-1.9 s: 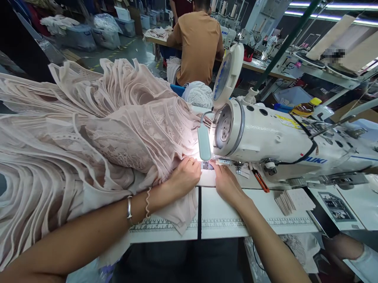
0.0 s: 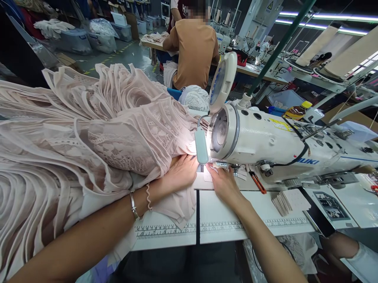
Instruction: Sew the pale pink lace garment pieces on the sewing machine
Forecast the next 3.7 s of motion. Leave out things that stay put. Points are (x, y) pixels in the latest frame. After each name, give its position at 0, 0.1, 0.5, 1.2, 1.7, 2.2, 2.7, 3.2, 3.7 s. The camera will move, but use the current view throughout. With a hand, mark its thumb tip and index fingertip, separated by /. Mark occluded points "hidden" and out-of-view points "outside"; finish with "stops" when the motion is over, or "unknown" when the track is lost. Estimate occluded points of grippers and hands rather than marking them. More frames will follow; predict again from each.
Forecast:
pale pink lace garment piece: hidden hidden hidden (158, 171) (164, 153) (155, 156) (154, 146) (155, 148) (146, 150)
small pink fastener tab: hidden hidden hidden hidden hidden hidden (293, 197) (221, 185) (220, 185)
left hand: (192, 167)/(200, 164) (192, 167)/(199, 164) (193, 166)/(195, 161) (178, 197)/(180, 202) outside/(164, 271) (183, 188)/(187, 191) (183, 184)/(190, 189) (193, 185)/(188, 191) (186, 179)/(197, 178)
right hand: (217, 176)/(205, 166) (217, 176)/(205, 165) (217, 175)/(208, 169) (193, 185)/(187, 175) (205, 182)/(210, 179) (285, 193)/(290, 195) (298, 196)/(294, 199) (219, 184)/(219, 189) (224, 186)/(219, 187)

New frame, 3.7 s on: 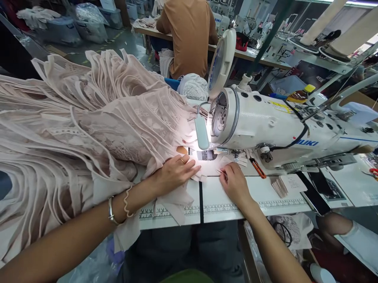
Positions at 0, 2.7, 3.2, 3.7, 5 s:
pale pink lace garment piece: (148, 140) (158, 148) (158, 147) (159, 147) (158, 143)
small pink fastener tab: (221, 171) (212, 167) (211, 167) (212, 171) (212, 166)
left hand: (188, 167)/(198, 166) (199, 172)/(208, 169) (199, 173)/(207, 168) (201, 172)/(207, 170) (200, 168)/(208, 164)
right hand: (225, 172)/(220, 173) (212, 160)/(212, 164) (212, 160)/(210, 164) (216, 165)/(204, 158) (219, 162)/(206, 155)

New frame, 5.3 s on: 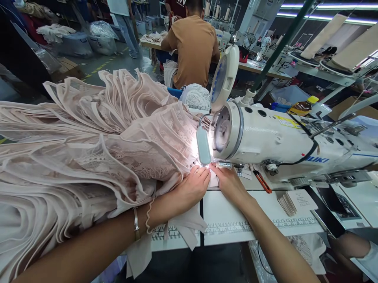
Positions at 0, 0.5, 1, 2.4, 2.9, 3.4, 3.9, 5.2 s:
pale pink lace garment piece: (158, 153) (158, 152) (153, 146) (153, 147) (152, 146) (152, 145) (152, 145) (160, 147)
small pink fastener tab: (213, 178) (214, 177) (207, 173) (212, 172) (209, 172) (209, 171) (208, 171) (210, 161)
left hand: (203, 179)/(208, 177) (203, 179)/(208, 175) (196, 169)/(198, 174) (200, 174)/(200, 181) (197, 173)/(200, 178) (196, 174)/(200, 179) (199, 169)/(205, 173) (198, 169)/(198, 176)
right hand: (220, 174)/(208, 169) (219, 174)/(208, 170) (221, 177)/(206, 171) (223, 176)/(211, 177) (218, 179)/(207, 182) (219, 179)/(205, 180) (219, 177)/(206, 175) (222, 175)/(209, 166)

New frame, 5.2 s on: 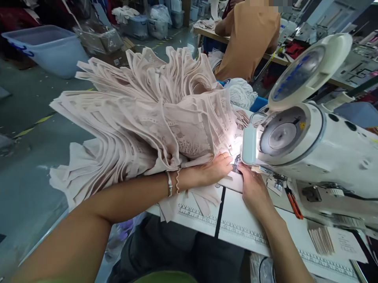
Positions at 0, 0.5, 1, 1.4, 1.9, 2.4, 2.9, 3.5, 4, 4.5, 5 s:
pale pink lace garment piece: (194, 134) (195, 133) (198, 121) (197, 115) (203, 115) (202, 115) (203, 114) (204, 114) (201, 117) (200, 114) (200, 114)
pale pink lace garment piece: hidden hidden hidden hidden hidden hidden hidden hidden hidden (192, 145) (191, 134)
small pink fastener tab: (239, 162) (240, 165) (239, 168) (239, 170) (237, 177) (237, 178) (236, 175) (235, 174) (237, 169) hidden hidden
left hand: (226, 166)/(223, 172) (215, 166)/(222, 167) unknown
right hand: (248, 180)/(236, 166) (248, 176)/(239, 168) (240, 176)/(235, 168) (242, 178)/(234, 169) (248, 182)/(235, 168) (249, 184)/(235, 169) (249, 183)/(235, 167) (247, 181)/(235, 167) (248, 180)/(236, 175) (248, 181)/(241, 179) (352, 238)/(343, 242)

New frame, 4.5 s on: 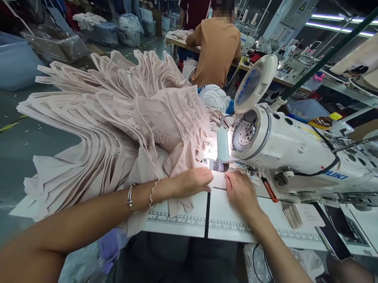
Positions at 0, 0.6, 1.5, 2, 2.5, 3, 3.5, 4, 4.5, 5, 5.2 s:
pale pink lace garment piece: (174, 151) (173, 141) (172, 139) (175, 142) stops
small pink fastener tab: hidden hidden (230, 181) (224, 176) (222, 177) stops
left hand: (208, 186)/(204, 187) (205, 186)/(211, 187) (205, 175)/(209, 174) (207, 176)/(212, 176) (210, 181)/(219, 177) (211, 182)/(219, 178) (212, 179)/(216, 178) (216, 180)/(221, 175) stops
right hand: (230, 177)/(225, 176) (313, 208)/(308, 214) (230, 186)/(227, 185) (227, 177)/(225, 179) (224, 171)/(224, 177) (224, 172)/(221, 175) (229, 177)/(217, 168) (235, 179)/(218, 166) (228, 176)/(215, 166) (232, 178)/(217, 168) (232, 178)/(217, 168)

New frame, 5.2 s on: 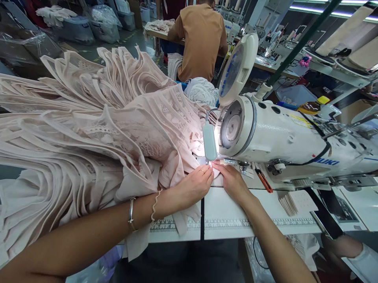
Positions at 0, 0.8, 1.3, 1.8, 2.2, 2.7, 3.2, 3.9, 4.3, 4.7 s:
pale pink lace garment piece: (162, 145) (160, 141) (160, 139) (156, 138) stops
small pink fastener tab: (217, 177) (215, 174) (215, 173) (211, 168) stops
left hand: (207, 178)/(213, 173) (206, 175)/(212, 171) (206, 175)/(213, 169) (200, 165)/(200, 170) (200, 166)/(199, 172) (199, 166)/(204, 167) (202, 168)/(207, 170) (202, 171)/(202, 177) stops
right hand: (226, 174)/(210, 165) (223, 172)/(210, 165) (223, 173)/(209, 164) (223, 174)/(210, 171) (225, 173)/(212, 170) (228, 171)/(214, 169) (228, 172)/(214, 170) (226, 173)/(212, 174) (221, 176)/(209, 177) (222, 176)/(208, 176)

